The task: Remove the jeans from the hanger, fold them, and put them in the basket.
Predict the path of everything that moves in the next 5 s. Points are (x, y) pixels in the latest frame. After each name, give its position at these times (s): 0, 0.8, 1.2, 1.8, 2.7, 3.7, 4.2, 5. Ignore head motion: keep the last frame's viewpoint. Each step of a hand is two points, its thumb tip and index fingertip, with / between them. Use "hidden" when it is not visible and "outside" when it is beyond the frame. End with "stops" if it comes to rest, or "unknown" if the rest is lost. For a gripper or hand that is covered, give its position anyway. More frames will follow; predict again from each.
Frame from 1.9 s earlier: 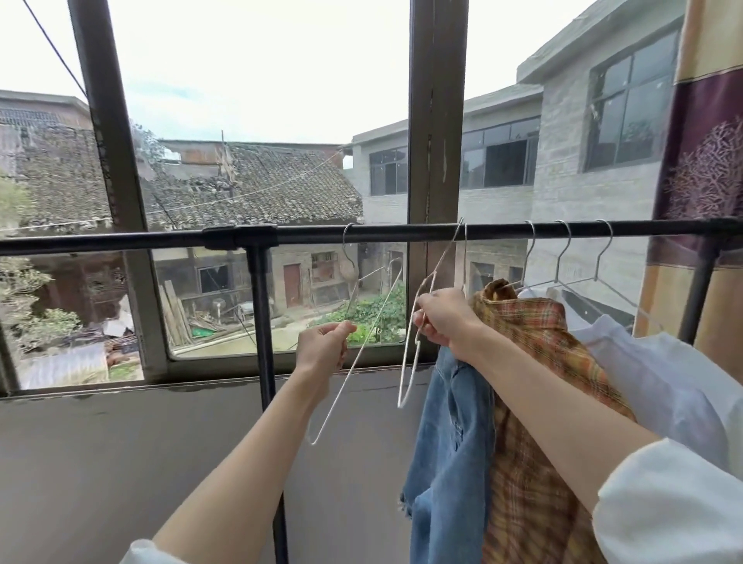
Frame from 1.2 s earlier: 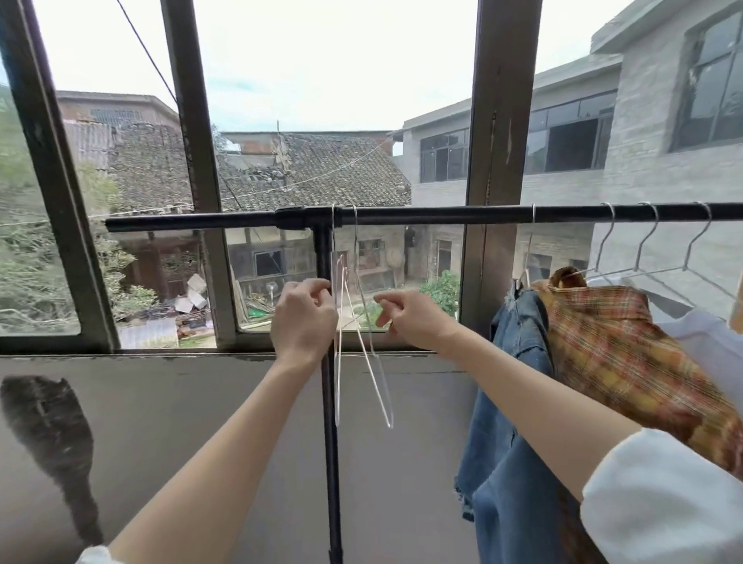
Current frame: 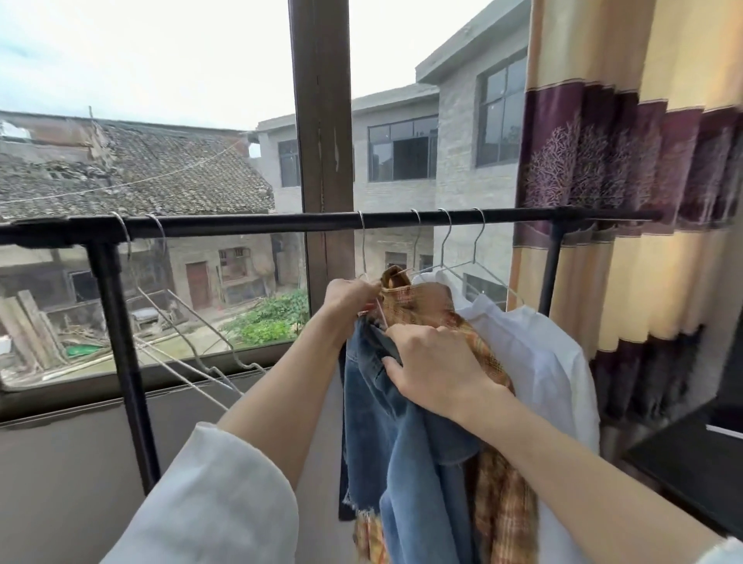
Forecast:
blue frayed denim jacket: (409, 448) (421, 464) (405, 465) (393, 493) (290, 471) outside outside hidden
white wire hanger: (371, 291) (376, 296) (376, 313) (361, 321) (351, 301) (261, 351) (141, 375) hidden
left hand: (380, 288)/(379, 294) (386, 283)/(393, 302) (381, 282)/(388, 299) (373, 368)/(371, 374) (283, 350)/(281, 363) (209, 463)/(215, 477) outside unknown
right hand: (377, 346)/(381, 329) (430, 380)/(422, 383) (391, 407)/(390, 387) (365, 370)/(364, 388) (431, 345)/(427, 264) (277, 329)/(276, 341) (132, 373)/(162, 342) unknown

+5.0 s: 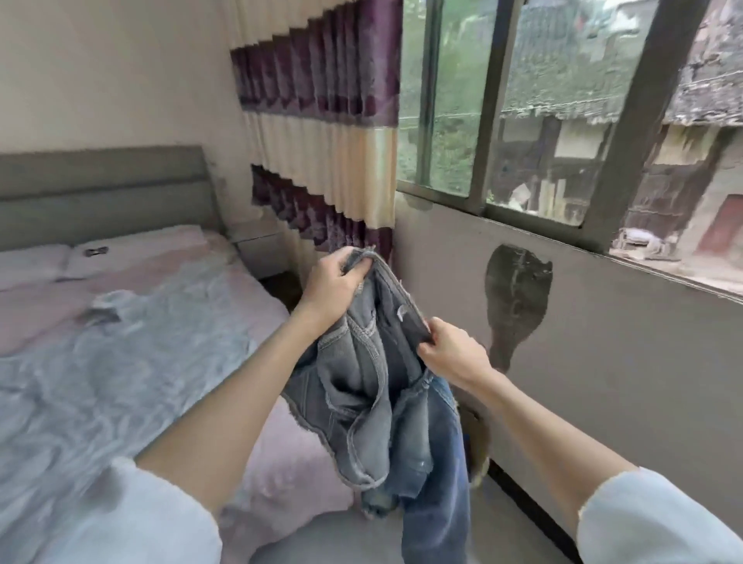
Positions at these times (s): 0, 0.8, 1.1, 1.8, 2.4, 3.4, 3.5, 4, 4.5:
blue frayed denim jacket: (383, 390) (189, 341) (176, 316) (195, 362) (181, 365) (186, 371) (187, 368) (185, 372) (190, 354)
left hand: (369, 258)/(375, 262) (103, 300)/(114, 306) (143, 273)/(125, 269) (184, 400)/(171, 383) (76, 417)/(66, 404) (167, 412)/(162, 420) (183, 391)/(180, 399) (224, 365)/(219, 351) (238, 359)/(233, 350)
right hand: (428, 345)/(429, 342) (244, 283)/(240, 278) (190, 269)/(200, 262) (210, 381)/(221, 379) (194, 373)/(198, 374) (205, 404)/(198, 396) (208, 389)/(208, 389) (273, 369)/(273, 389) (271, 307)/(270, 308)

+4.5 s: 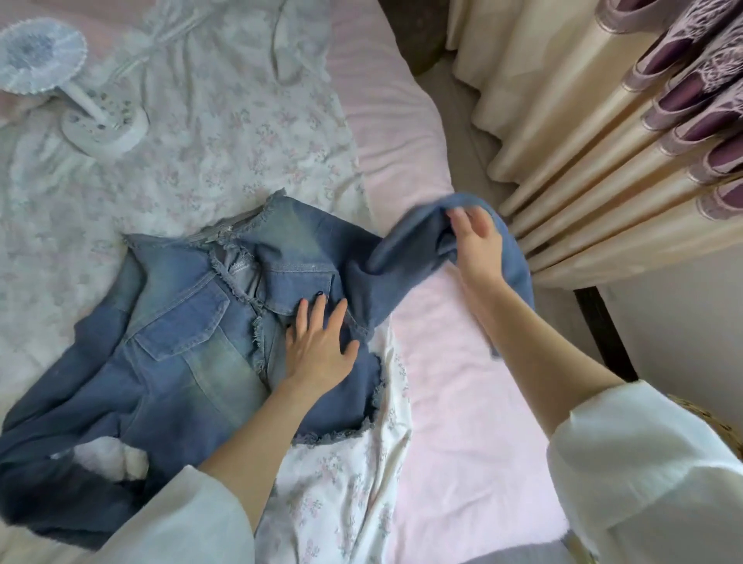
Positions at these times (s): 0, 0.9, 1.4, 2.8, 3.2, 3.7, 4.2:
blue frayed denim jacket: (244, 331) (252, 328) (250, 322) (252, 342) (244, 345) (242, 352) (264, 342)
left hand: (354, 337)/(340, 296) (258, 237)/(246, 241) (340, 379)/(331, 374) (231, 473)/(240, 471) (283, 324)/(315, 340) (223, 345)/(205, 339) (358, 248)/(357, 231)
right hand: (454, 214)/(448, 214) (414, 388)/(406, 388) (409, 410)/(390, 357) (331, 378)/(319, 359) (362, 374)/(351, 379) (358, 398)/(339, 391) (416, 241)/(420, 246)

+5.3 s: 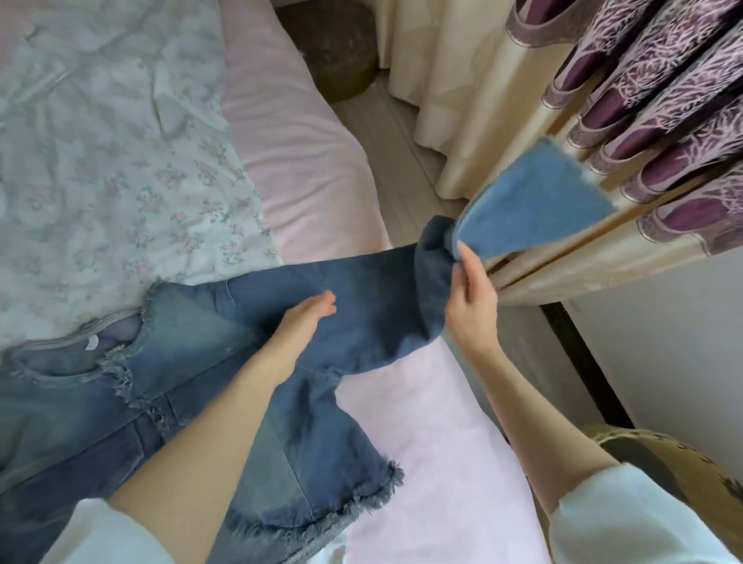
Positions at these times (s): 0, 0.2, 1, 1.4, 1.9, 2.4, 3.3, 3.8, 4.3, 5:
blue frayed denim jacket: (192, 419) (173, 436) (133, 489) (134, 485) (129, 481) (107, 500) (39, 545) (65, 524) (63, 532) (136, 481)
left hand: (334, 288)/(342, 286) (201, 279)/(260, 272) (83, 390)/(93, 381) (15, 531)/(32, 508) outside outside outside outside outside outside
right hand: (460, 270)/(453, 245) (382, 374)/(349, 365) (267, 399)/(264, 354) (196, 464)/(177, 421) (69, 556)/(75, 503) outside outside (156, 457)/(110, 478) (183, 407)/(184, 436) (204, 426)/(209, 430)

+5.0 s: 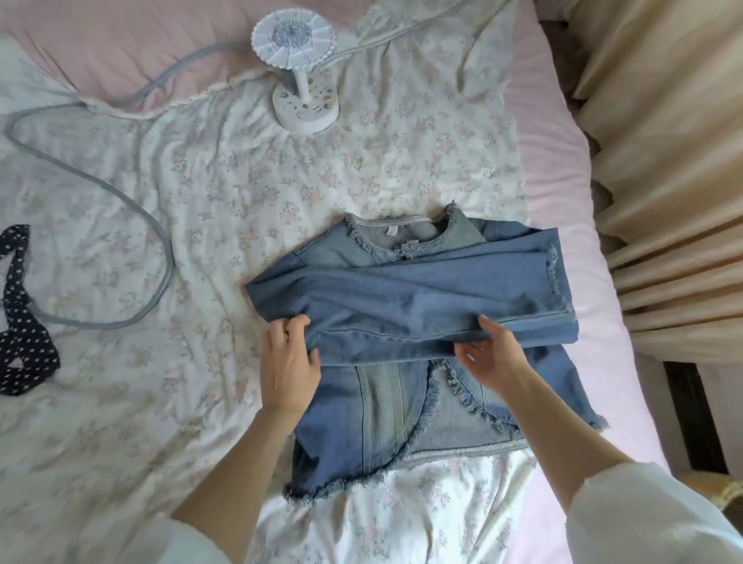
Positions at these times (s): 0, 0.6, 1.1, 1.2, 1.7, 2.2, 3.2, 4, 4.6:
blue frayed denim jacket: (418, 337) (417, 333) (416, 335) (420, 336) (423, 330) (420, 331) (420, 329) (423, 332) (434, 325)
left hand: (313, 356)/(305, 329) (302, 356)/(298, 356) (334, 278)/(330, 264) (335, 293)/(318, 267) (319, 403)/(313, 419) (312, 407)/(326, 413) (428, 433)/(425, 407) (484, 282)/(460, 270) (457, 218)/(448, 215)
right hand: (473, 319)/(471, 324) (516, 312)/(518, 321) (549, 322)/(548, 316) (541, 328)/(564, 325) (431, 405)/(426, 414) (418, 393)/(416, 407) (483, 434)/(468, 399) (542, 307)/(541, 309) (561, 311)/(569, 307)

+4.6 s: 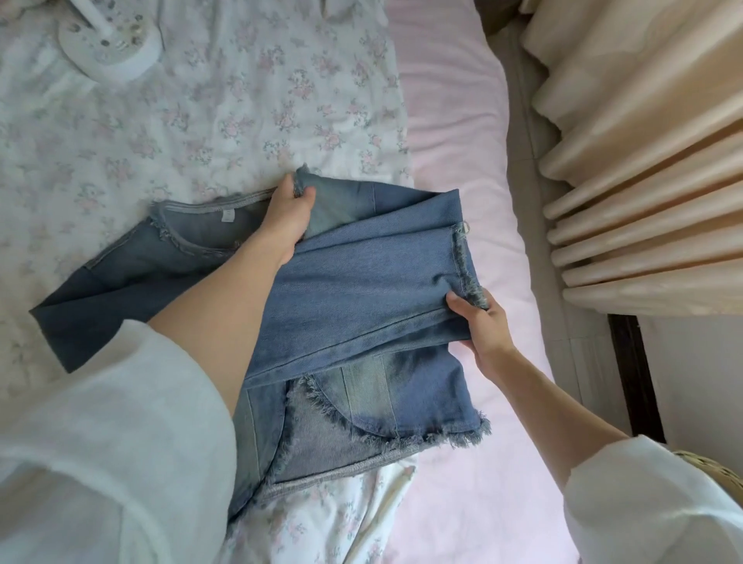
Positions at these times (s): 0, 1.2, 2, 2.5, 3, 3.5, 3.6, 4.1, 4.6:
blue frayed denim jacket: (290, 326) (131, 382) (182, 364) (191, 374) (97, 350) (59, 290) outside (137, 347) (162, 306)
left hand: (314, 187)/(311, 183) outside/(22, 350) (156, 422)/(148, 375) (61, 309)/(88, 326) outside/(39, 295) outside outside (44, 417)/(37, 398) (35, 320)/(65, 308)
right hand: (444, 295)/(452, 290) (69, 458)/(72, 379) (223, 418)/(210, 352) (218, 271)/(264, 268) (74, 232)/(78, 237) (76, 83)/(67, 93) outside (229, 362)/(248, 343) (235, 244)/(244, 233)

